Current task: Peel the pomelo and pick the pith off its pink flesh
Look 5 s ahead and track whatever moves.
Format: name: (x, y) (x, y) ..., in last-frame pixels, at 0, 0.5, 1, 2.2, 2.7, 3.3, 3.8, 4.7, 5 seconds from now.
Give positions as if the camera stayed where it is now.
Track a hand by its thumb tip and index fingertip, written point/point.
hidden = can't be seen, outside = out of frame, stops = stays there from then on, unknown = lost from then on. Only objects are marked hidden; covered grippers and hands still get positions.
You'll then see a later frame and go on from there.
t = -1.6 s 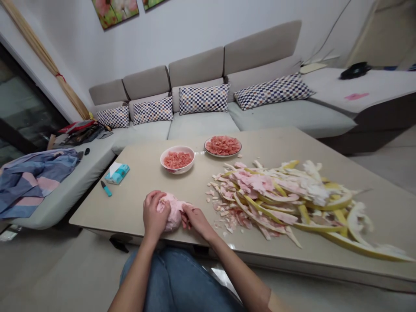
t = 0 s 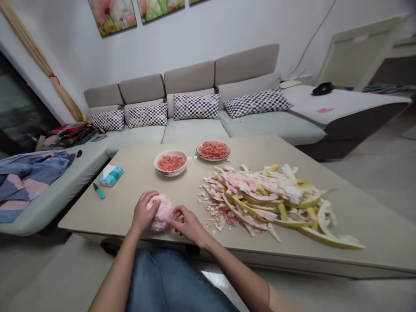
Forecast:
large strip of pink pith: hidden hidden hidden hidden hidden hidden (178, 206) (190, 195) (187, 208)
left hand: (159, 200)/(159, 195) (156, 201)/(156, 196) (159, 200)/(160, 196) (160, 199)/(161, 195) (160, 199)/(161, 196) (160, 199)/(160, 195) (158, 200)/(159, 196) (158, 199)/(159, 195) (176, 207)/(177, 195)
right hand: (169, 221)/(172, 215) (166, 213)/(170, 211) (170, 215)/(170, 208) (174, 213)/(174, 210) (177, 212)/(178, 209) (177, 207)/(177, 211) (177, 205)/(176, 205) (193, 196)/(190, 189) (189, 208)/(187, 209)

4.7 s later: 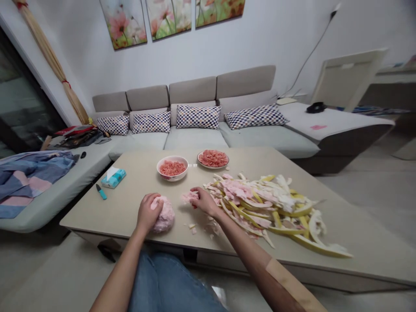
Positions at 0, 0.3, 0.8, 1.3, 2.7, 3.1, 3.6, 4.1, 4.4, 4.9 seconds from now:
large strip of pink pith: (189, 198) (187, 209) (194, 226) (230, 214) hidden hidden hidden hidden hidden hidden
left hand: (160, 201)/(160, 197) (177, 208)/(178, 197) (194, 226)/(195, 225) (233, 216)/(226, 208) (162, 197)/(160, 193) stops
right hand: (193, 200)/(190, 193) (189, 210)/(187, 211) (196, 229)/(197, 233) (246, 215)/(239, 204) (171, 218)/(170, 208) (173, 211)/(172, 209) (175, 212)/(171, 207) (176, 211)/(173, 208) (176, 211)/(174, 208) (176, 211)/(175, 210)

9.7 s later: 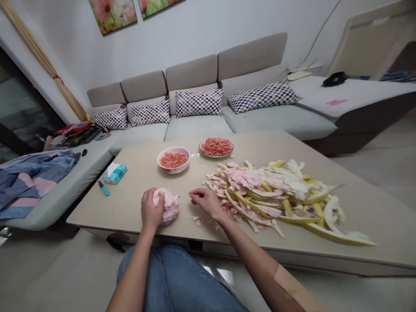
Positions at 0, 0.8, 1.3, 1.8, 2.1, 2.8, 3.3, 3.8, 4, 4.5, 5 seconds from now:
right hand: (191, 195)/(188, 195) (183, 203)/(181, 203) (177, 205)/(175, 207) (176, 205)/(174, 204) (177, 203)/(176, 204) (178, 205)/(175, 205) (181, 203)/(180, 205) (178, 208)/(177, 209) (180, 206)/(178, 207) (182, 201)/(179, 203) (181, 198)/(178, 200)

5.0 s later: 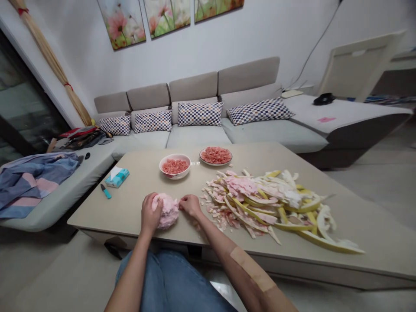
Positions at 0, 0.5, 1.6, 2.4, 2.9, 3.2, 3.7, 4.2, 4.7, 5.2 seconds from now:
peeled pink pomelo: (165, 211) (163, 213) (158, 211) (160, 212) (153, 213) (154, 212) (150, 215) stops
left hand: (161, 200)/(159, 195) (156, 202)/(156, 197) (146, 202)/(147, 197) (149, 203)/(149, 198) (139, 202)/(142, 199) (141, 201)/(143, 199) (133, 204)/(137, 202) stops
right hand: (182, 203)/(179, 205) (197, 196)/(193, 197) (173, 208)/(173, 211) (232, 183)/(230, 173) (168, 210)/(166, 211) (169, 210)/(169, 214) (177, 209)/(175, 214) (229, 187)/(228, 179) (166, 213)/(163, 216) (167, 218)/(165, 220)

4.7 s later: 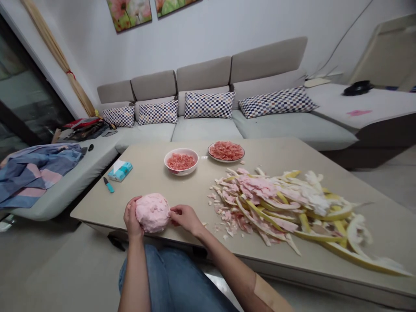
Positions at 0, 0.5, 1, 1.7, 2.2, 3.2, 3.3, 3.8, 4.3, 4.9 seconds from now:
right hand: (170, 213)/(167, 215) (171, 217)/(169, 219) (194, 201)/(189, 201) (176, 213)/(174, 208) (171, 209)/(169, 212) (172, 209)/(170, 212) (173, 210)/(170, 211) (170, 210)/(171, 212) (171, 212)/(172, 213) (168, 213)/(170, 215)

